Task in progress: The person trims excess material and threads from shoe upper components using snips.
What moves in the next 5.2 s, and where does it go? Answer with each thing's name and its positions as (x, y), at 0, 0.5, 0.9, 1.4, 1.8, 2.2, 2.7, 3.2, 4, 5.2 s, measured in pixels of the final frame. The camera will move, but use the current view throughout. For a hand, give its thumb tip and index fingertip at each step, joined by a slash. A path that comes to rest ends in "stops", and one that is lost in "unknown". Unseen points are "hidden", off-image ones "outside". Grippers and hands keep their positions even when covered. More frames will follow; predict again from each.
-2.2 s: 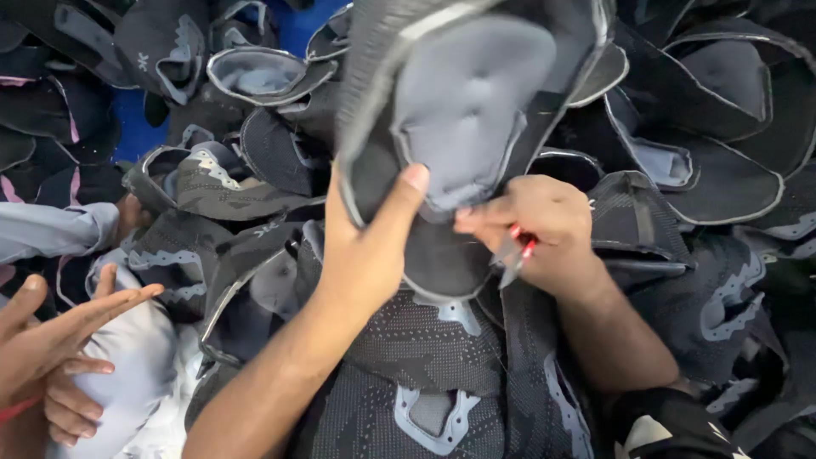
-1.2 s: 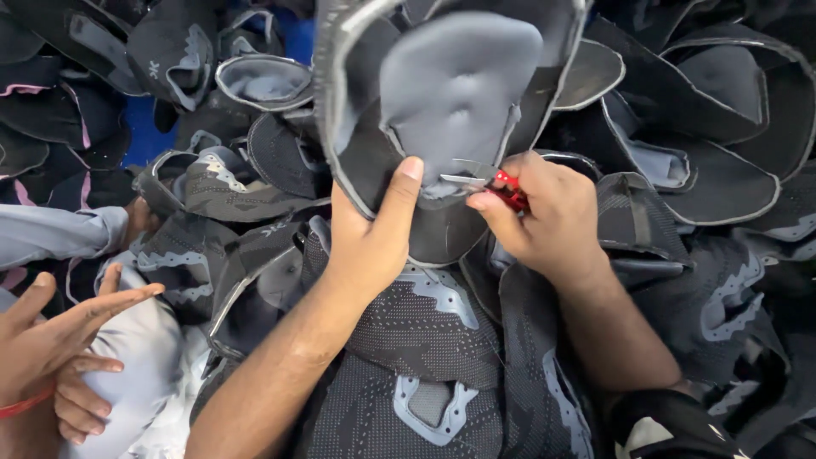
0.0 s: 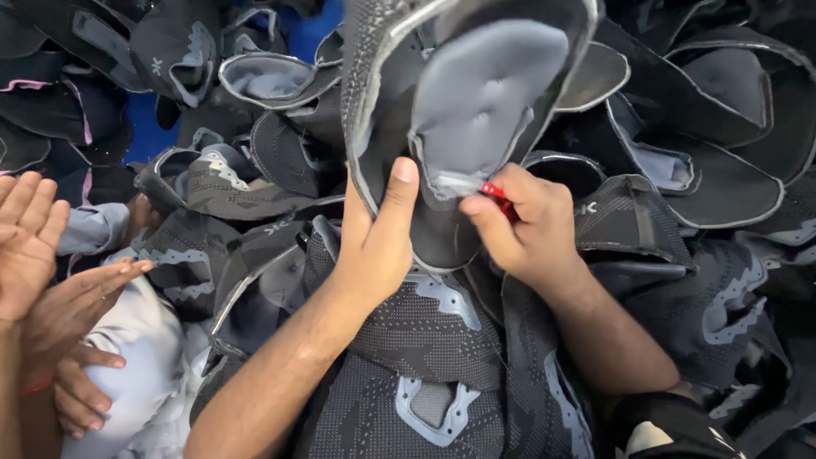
red thread snips: (490, 191) (564, 217) (591, 174) (587, 184) (567, 190) (607, 212) (602, 260) (479, 244) (494, 232) (500, 197)
black and gray knit shoe upper: (459, 117) (429, 112) (406, 110) (465, 134) (454, 152) (445, 139) (367, 116) (428, 141) (333, 114) (341, 114)
left hand: (406, 164)/(397, 111) (380, 151)/(376, 102) (349, 139)/(350, 104) (348, 162)/(412, 132) (347, 221)/(471, 183) (334, 223)/(448, 154) (263, 167)/(362, 115) (338, 195)/(379, 164) (222, 162)/(314, 95) (236, 166)/(326, 112)
right hand: (466, 199)/(477, 190) (524, 188)/(554, 123) (537, 166)/(538, 168) (539, 178)/(526, 137) (518, 191)/(498, 166) (551, 211)/(560, 188) (581, 312)/(589, 298) (439, 262)/(452, 263) (510, 227)/(508, 252) (519, 185)/(504, 202)

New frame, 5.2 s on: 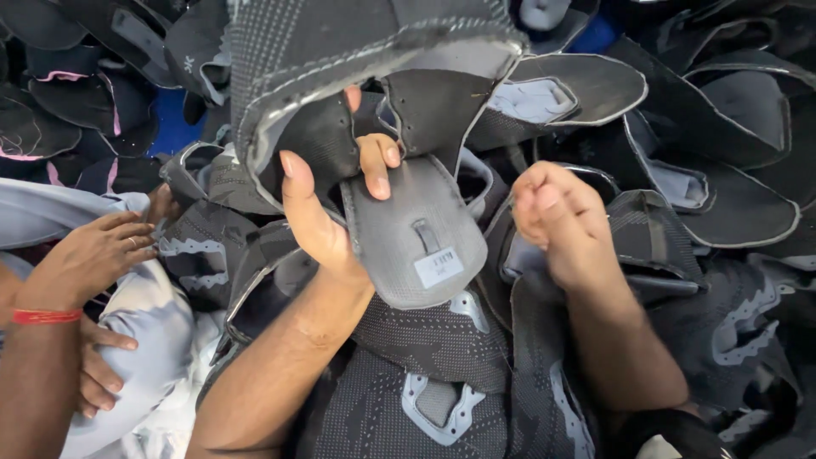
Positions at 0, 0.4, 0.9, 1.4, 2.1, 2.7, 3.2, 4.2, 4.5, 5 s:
red thread snips: (520, 204) (521, 191) (613, 188) (642, 173) (678, 154) (679, 163) (680, 173) (716, 251) (740, 195) (576, 191)
black and gray knit shoe upper: (376, 115) (376, 114) (432, 116) (594, 254) (554, 121) (573, 172) (141, 67) (125, 139) stops
black and gray knit shoe upper: (543, 97) (543, 97) (543, 97) (543, 97) (543, 97) (543, 97) (543, 97) (581, 164) (595, 142) (446, 101)
left hand: (275, 158)/(362, 112) (277, 156)/(358, 102) (355, 130)/(406, 110) (508, 237)/(528, 218) (441, 169)/(457, 138) (453, 172)/(467, 161) (366, 127)/(374, 100) (440, 156)/(428, 111) (496, 224)/(497, 176) (425, 164)/(415, 119)
right hand: (540, 193)/(524, 209) (531, 201)/(520, 211) (660, 164)/(604, 179) outside/(765, 178) (661, 168)/(643, 164) (798, 150)/(767, 185) (649, 151)/(626, 184) (696, 210)/(703, 184) (726, 180)/(683, 191) (542, 193)/(536, 154)

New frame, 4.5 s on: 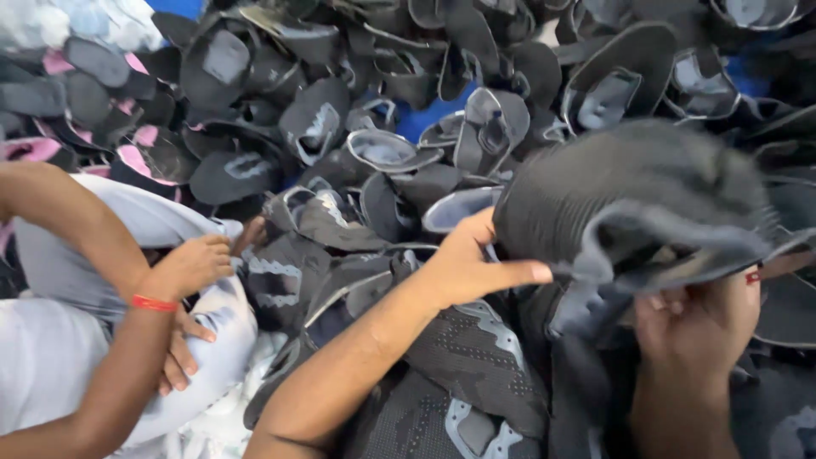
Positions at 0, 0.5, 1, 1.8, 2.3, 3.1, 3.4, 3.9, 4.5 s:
red thread snips: (757, 272) (613, 257) (628, 238) (512, 246) (533, 255) hidden hidden hidden (565, 258)
black and gray knit shoe upper: (631, 217) (507, 169) (488, 157) (473, 160) (483, 156) (473, 163) (562, 219) (507, 193) (512, 187)
left hand: (538, 272)/(543, 231) (484, 213)/(479, 179) (479, 201)/(469, 174) (485, 237)/(490, 226) (435, 216)/(458, 187) (423, 217)/(442, 185) (465, 220)/(490, 183) (479, 220)/(479, 199) (488, 231)/(488, 208)
right hand: (745, 258)/(707, 262) (581, 255)/(578, 221) (590, 241)/(602, 197) (506, 258)/(515, 245) (508, 258)/(521, 255) (517, 261)/(517, 251) (567, 267)/(546, 222) (611, 243)/(615, 215) (551, 264)/(564, 261)

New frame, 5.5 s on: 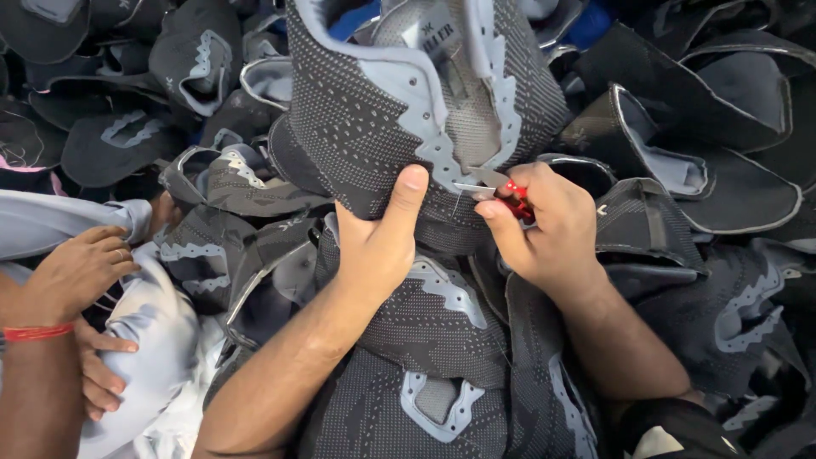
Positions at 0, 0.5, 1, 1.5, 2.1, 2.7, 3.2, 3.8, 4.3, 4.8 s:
red thread snips: (500, 190) (495, 190) (480, 192) (657, 128) (573, 172) (713, 207) (644, 172) (508, 170) (510, 176) (488, 188)
black and gray knit shoe upper: (427, 108) (435, 110) (424, 108) (473, 134) (456, 143) (627, 130) (458, 121) (418, 114) (436, 117) (453, 119)
left hand: (417, 174)/(412, 143) (426, 175)/(424, 144) (406, 172)/(404, 141) (434, 190)/(436, 156) (408, 213)/(435, 170) (493, 228)/(443, 115) (426, 170)/(431, 129) (399, 148)/(389, 115) (408, 153)/(406, 120) (416, 157)/(431, 138)
right hand: (478, 202)/(502, 189) (479, 204)/(499, 198) (472, 211)/(490, 197) (631, 145)/(620, 117) (520, 220)/(551, 112) (595, 197)/(658, 154) (597, 162)/(583, 157) (494, 180)/(528, 166) (497, 191)/(511, 192) (474, 198)/(495, 196)

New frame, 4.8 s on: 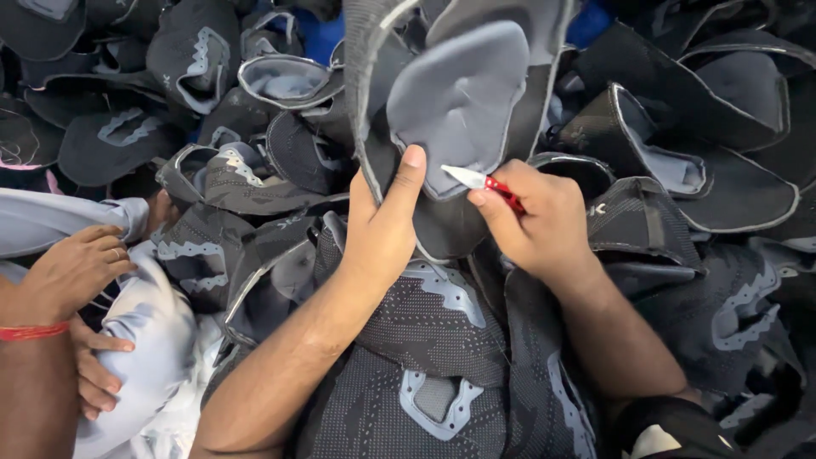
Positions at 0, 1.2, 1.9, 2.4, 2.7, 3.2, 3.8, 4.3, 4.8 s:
red thread snips: (487, 185) hidden (583, 177) (594, 161) (509, 167) (519, 161) (509, 176) (501, 180) (535, 168)
black and gray knit shoe upper: (453, 115) (340, 91) (451, 136) (327, 118) (284, 127) (330, 141) (344, 144) (348, 147) (319, 135)
left hand: (416, 153)/(431, 134) (325, 138)/(328, 101) (451, 202)/(447, 137) (427, 167)/(392, 102) (387, 150)/(333, 97) (409, 152)/(373, 106) (431, 170)/(397, 113) (437, 178)/(402, 115) (419, 162)/(377, 100)
right hand: (473, 195)/(494, 193) (562, 224)/(569, 229) (523, 176)/(531, 178) (623, 167)/(568, 156) (490, 181)/(517, 167) (512, 174)/(523, 180) (483, 184)/(520, 185) (476, 191)/(512, 185) (527, 176)/(538, 174)

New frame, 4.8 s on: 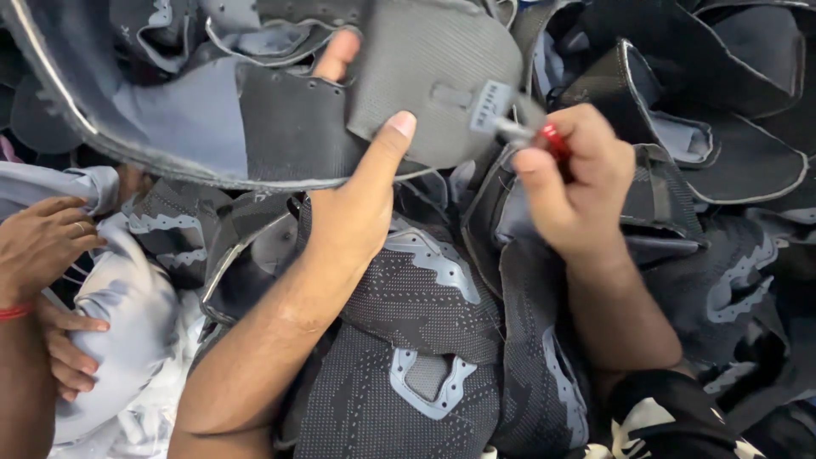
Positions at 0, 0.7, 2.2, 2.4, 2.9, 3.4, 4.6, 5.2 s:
red thread snips: (538, 135) (522, 134) (497, 155) (498, 154) (497, 154) (502, 156) (503, 164) (503, 165)
black and gray knit shoe upper: (293, 96) (402, 78) (431, 84) (431, 84) (434, 83) (430, 84) (448, 89) (450, 89)
left hand: (409, 128)/(360, 54) (423, 135)/(399, 78) (412, 120)/(407, 88) (412, 121)/(404, 85) (414, 123)/(395, 73) (410, 117)/(399, 80) (407, 117)/(414, 80) (411, 120)/(412, 86)
right hand: (529, 145)/(540, 142) (497, 149)/(534, 131) (473, 169)/(507, 148) (474, 168)/(508, 147) (473, 167)/(507, 145) (480, 167)/(514, 151) (481, 178)/(515, 162) (475, 176)/(517, 156)

